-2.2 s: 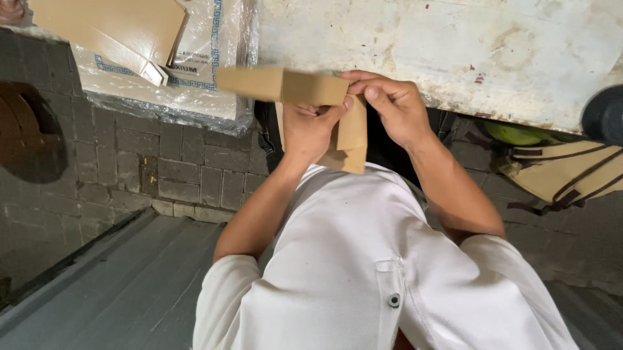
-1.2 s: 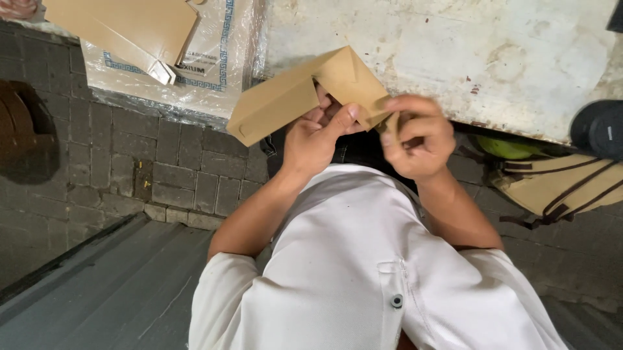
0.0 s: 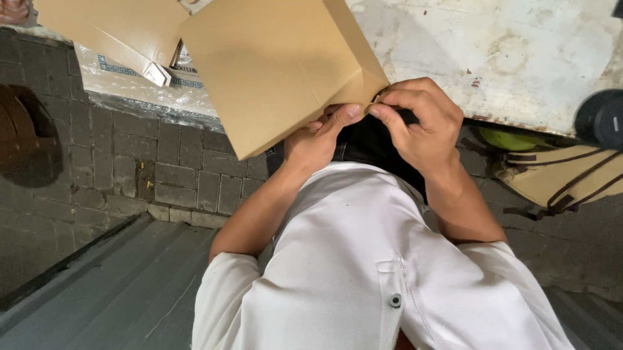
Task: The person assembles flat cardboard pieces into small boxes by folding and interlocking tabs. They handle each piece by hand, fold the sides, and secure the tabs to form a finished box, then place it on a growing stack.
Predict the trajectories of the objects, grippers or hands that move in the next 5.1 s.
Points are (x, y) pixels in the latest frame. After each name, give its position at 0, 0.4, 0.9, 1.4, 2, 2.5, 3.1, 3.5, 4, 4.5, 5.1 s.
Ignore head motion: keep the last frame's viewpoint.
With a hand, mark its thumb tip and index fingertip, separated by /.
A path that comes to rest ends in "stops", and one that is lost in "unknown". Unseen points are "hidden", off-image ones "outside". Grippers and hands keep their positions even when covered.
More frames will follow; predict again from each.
partly folded brown cardboard box: (287, 68) (294, 72) (309, 76) (364, 33) (382, 38) (378, 37) (359, 35) (337, 31) (346, 38) (333, 49) (334, 50)
left hand: (362, 97)/(360, 107) (365, 95)/(366, 91) (368, 96)/(365, 79) (379, 74)/(386, 42) (359, 111)/(366, 104) (342, 87)/(349, 86) (353, 81)/(358, 86) (359, 75)/(363, 85) (360, 81)/(367, 85) (376, 84)/(374, 91) (377, 79)/(375, 83)
right hand: (371, 101)/(384, 96) (370, 104)/(371, 93) (357, 145)/(389, 57) (397, 91)/(399, 53) (454, 36)/(405, 18) (370, 123)/(377, 98) (393, 96)/(389, 91) (381, 77)/(377, 68) (377, 73)/(382, 70) (393, 71)/(391, 58) (404, 61)/(397, 59)

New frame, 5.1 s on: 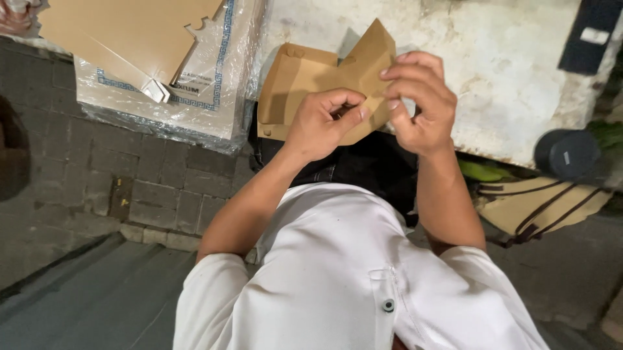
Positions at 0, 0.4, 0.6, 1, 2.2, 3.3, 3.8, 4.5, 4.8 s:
partly folded brown cardboard box: (331, 82) (316, 83) (313, 84) (315, 84) (311, 77) (311, 73) (310, 68) (318, 51) (306, 49)
left hand: (366, 109)/(365, 112) (363, 107)/(360, 114) (362, 108)/(359, 115) (360, 110)/(357, 114) (358, 99)/(357, 105) (362, 102)/(361, 95) (360, 98)/(362, 94) (314, 71)/(301, 61) (317, 75)/(314, 65)
right hand: (392, 95)/(385, 93) (376, 90)/(365, 87) (369, 92)/(358, 90) (369, 94)/(361, 97) (368, 100)/(373, 96) (367, 90)/(351, 57) (368, 96)/(358, 79) (342, 107)/(372, 60) (362, 96)/(360, 65)

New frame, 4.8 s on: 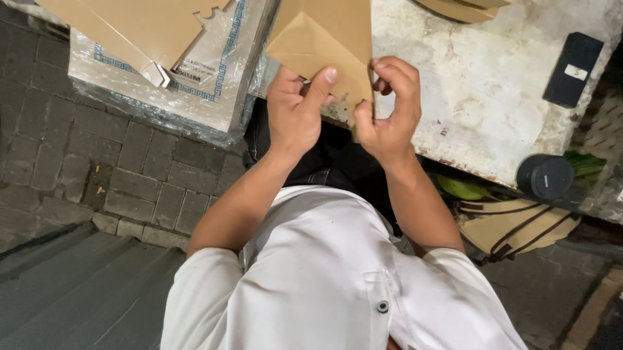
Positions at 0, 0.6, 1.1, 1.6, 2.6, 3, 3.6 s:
partly folded brown cardboard box: (324, 47) (330, 47) (341, 51) (330, 53) (309, 46) (339, 56) (375, 57)
left hand: (333, 73)/(328, 64) (334, 75)/(342, 70) (354, 92)/(357, 90) (358, 95)/(358, 95) (347, 101)/(361, 88) (352, 128)/(360, 129) (329, 101)/(273, 45)
right hand: (372, 99)/(376, 68) (372, 102)/(378, 78) (371, 107)/(397, 87) (367, 99)/(384, 91) (378, 104)/(392, 60) (390, 82)/(421, 34) (405, 78)/(454, 41)

